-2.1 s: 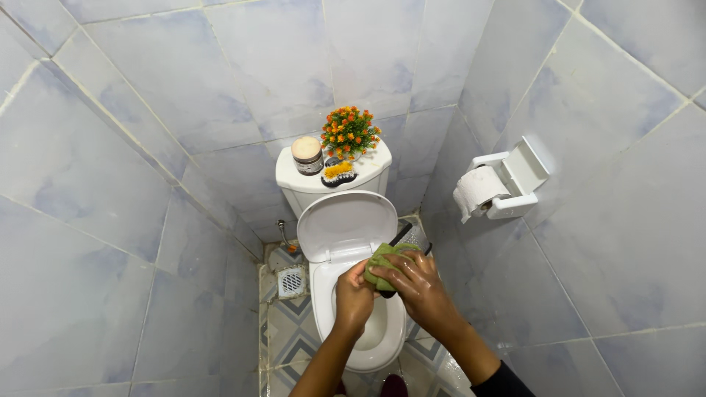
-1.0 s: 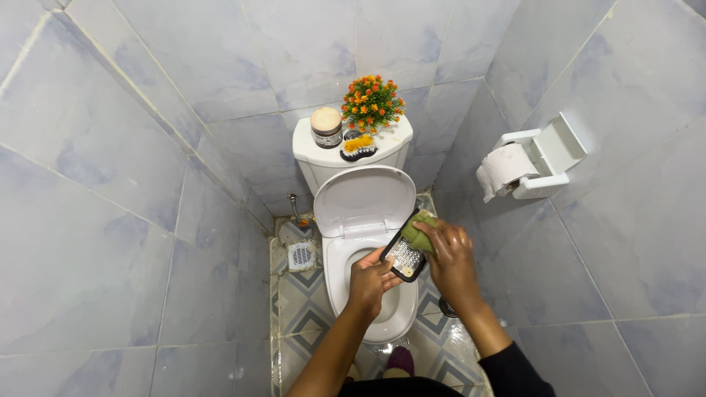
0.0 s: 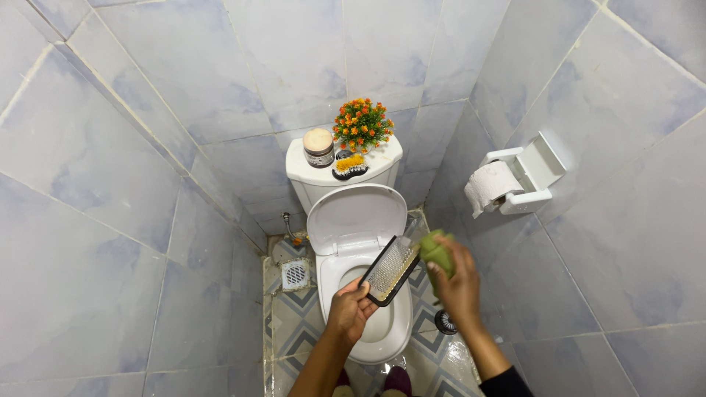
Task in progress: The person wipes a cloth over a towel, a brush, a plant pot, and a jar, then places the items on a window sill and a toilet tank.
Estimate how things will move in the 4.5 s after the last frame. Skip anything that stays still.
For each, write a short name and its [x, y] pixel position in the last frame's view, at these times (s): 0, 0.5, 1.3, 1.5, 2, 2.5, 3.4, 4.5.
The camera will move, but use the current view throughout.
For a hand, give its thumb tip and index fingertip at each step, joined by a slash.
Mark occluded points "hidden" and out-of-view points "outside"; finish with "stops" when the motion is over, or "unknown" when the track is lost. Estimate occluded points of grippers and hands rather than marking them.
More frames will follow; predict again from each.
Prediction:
green cloth: [437, 255] [451, 274] [411, 239] [380, 273] [379, 280] [378, 283] [393, 273] [383, 270]
black-framed metal grater: [390, 270] [418, 298] [406, 282] [386, 248] [378, 251] [371, 250] [380, 247] [383, 248]
left hand: [365, 285]/[373, 277] [400, 306]/[407, 310] [379, 267]/[418, 280] [368, 258]/[391, 256] [355, 256]/[394, 259] [352, 255]/[390, 257] [358, 248]/[402, 257] [360, 259]/[403, 267]
right hand: [432, 266]/[439, 243] [440, 286]/[433, 235] [396, 253]/[424, 217] [377, 290]/[386, 258] [386, 295]/[375, 268] [388, 293]/[372, 276] [392, 280]/[386, 272] [381, 280]/[381, 262]

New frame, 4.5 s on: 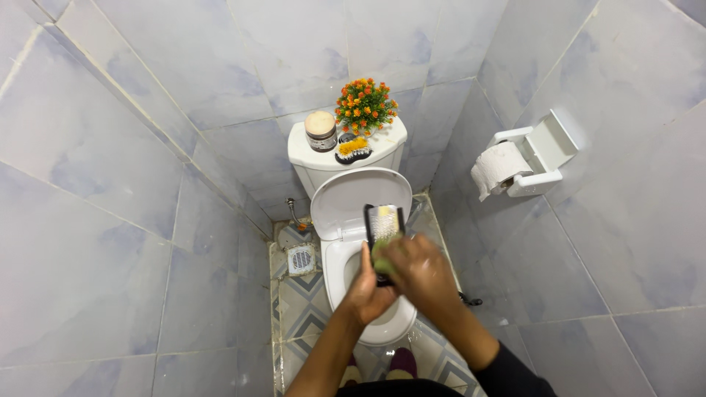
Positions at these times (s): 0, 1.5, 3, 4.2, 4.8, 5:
green cloth: [385, 256] [419, 213] [393, 262] [396, 260] [384, 279] [410, 284]
black-framed metal grater: [385, 234] [410, 250] [391, 236] [379, 242] [376, 243] [374, 246]
left hand: [361, 245]/[405, 252] [386, 242]/[426, 244] [369, 247]/[408, 250] [360, 246]/[397, 248] [353, 249]/[400, 255] [353, 245]/[393, 248]
right hand: [384, 267]/[383, 248] [416, 229]/[418, 209] [391, 272]/[391, 259] [391, 271]/[392, 261] [379, 294]/[380, 275] [395, 286]/[394, 265]

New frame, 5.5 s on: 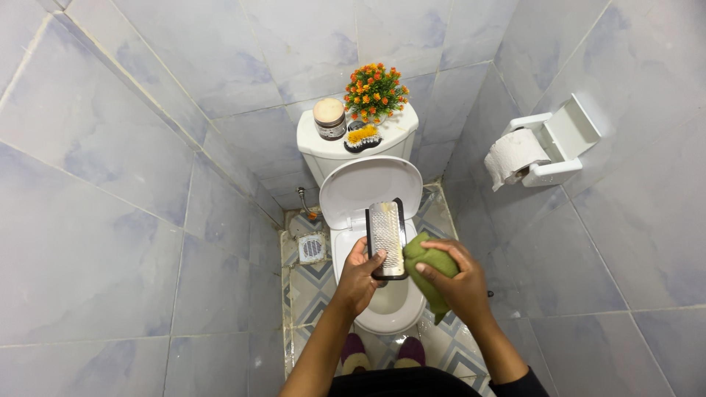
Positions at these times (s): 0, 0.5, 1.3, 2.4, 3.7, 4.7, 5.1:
green cloth: [431, 270] [420, 242] [415, 220] [416, 251] [335, 49] outside outside
black-framed metal grater: [386, 239] [401, 245] [406, 246] [409, 194] outside outside outside
left hand: [383, 250]/[382, 239] [399, 260]/[397, 235] [403, 258]/[401, 233] [404, 212]/[417, 207] [331, 31]/[346, 22] outside outside
right hand: [418, 267]/[424, 246] [412, 243]/[420, 222] [413, 236]/[411, 211] [439, 238]/[442, 196] outside outside outside

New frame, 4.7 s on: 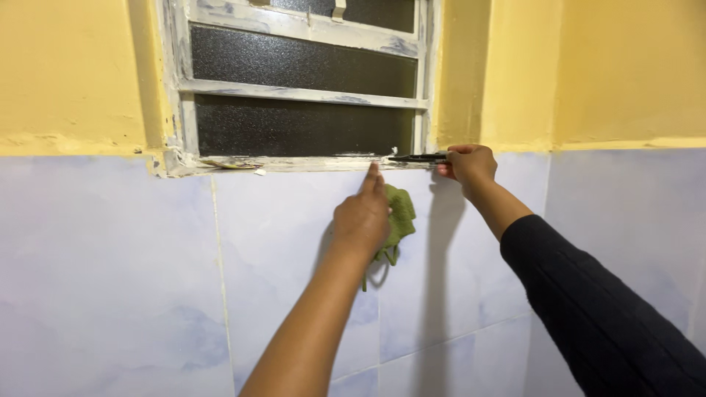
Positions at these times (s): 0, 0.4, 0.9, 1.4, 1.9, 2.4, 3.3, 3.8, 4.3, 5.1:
green cloth: [397, 218] [399, 220] [382, 217] [427, 387] outside outside outside outside outside outside
black-framed metal grater: [420, 159] [420, 163] [406, 165] hidden hidden hidden hidden hidden hidden hidden
left hand: [374, 214]/[376, 176] [369, 214]/[374, 176] [354, 207]/[358, 173] [410, 374]/[392, 333] outside outside outside outside outside outside
right hand: [451, 152]/[450, 152] [447, 151]/[450, 157] [452, 148]/[436, 154] outside outside outside outside outside outside outside

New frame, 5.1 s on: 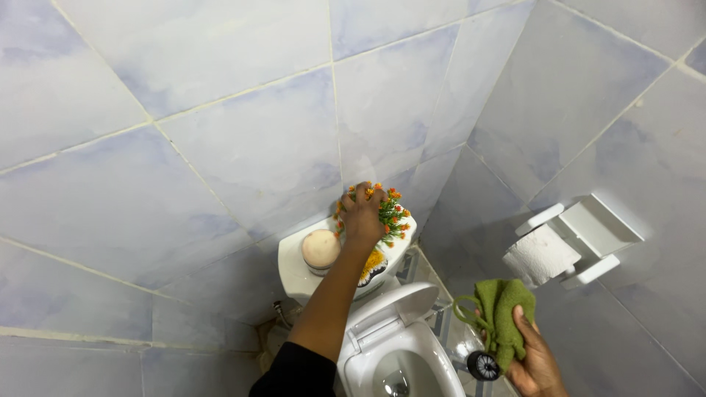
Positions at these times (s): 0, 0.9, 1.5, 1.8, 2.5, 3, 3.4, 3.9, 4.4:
green cloth: [504, 316] [501, 321] [541, 289] [567, 319] outside outside outside outside [616, 387]
white pot with orange flowers: [378, 215] [393, 202] [529, 238] [540, 279] [608, 334] [583, 336] [574, 339] [580, 353] [600, 360]
left hand: [375, 225]/[384, 200] [377, 199]/[386, 189] [501, 230]/[493, 216] [510, 284]/[505, 251] [646, 291]/[607, 242] [608, 387]/[507, 311] [591, 374]/[558, 333] outside/[563, 341] outside/[562, 345]
right hand: [520, 308]/[504, 294] [517, 315]/[498, 305] [583, 286]/[525, 251] [611, 312]/[556, 281] outside/[612, 337] [655, 390]/[627, 345] outside/[637, 373] outside/[627, 372] [636, 373]/[593, 344]

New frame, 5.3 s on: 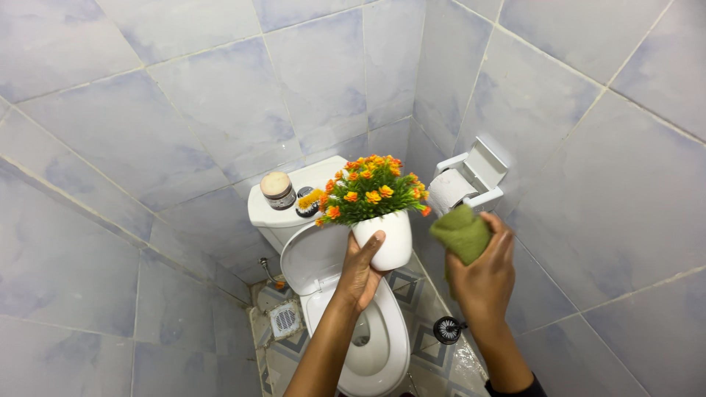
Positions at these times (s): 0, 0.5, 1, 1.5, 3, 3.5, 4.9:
green cloth: [461, 238] [419, 241] [436, 252] [447, 278] [438, 242] [429, 258] [423, 254]
white pot with orange flowers: [376, 211] [384, 214] [393, 220] [416, 221] [398, 222] [395, 225] [381, 212]
left hand: [380, 233]/[371, 214] [387, 237]/[381, 221] [399, 242]/[381, 221] [409, 247]/[400, 223] [400, 235]/[383, 230] [413, 240]/[374, 234] [362, 213]/[389, 215]
right hand: [449, 251]/[486, 220] [405, 255]/[422, 229] [434, 239]/[439, 222] [466, 244]/[460, 221] [422, 255]/[431, 230] [416, 272]/[424, 250] [416, 274]/[401, 264]

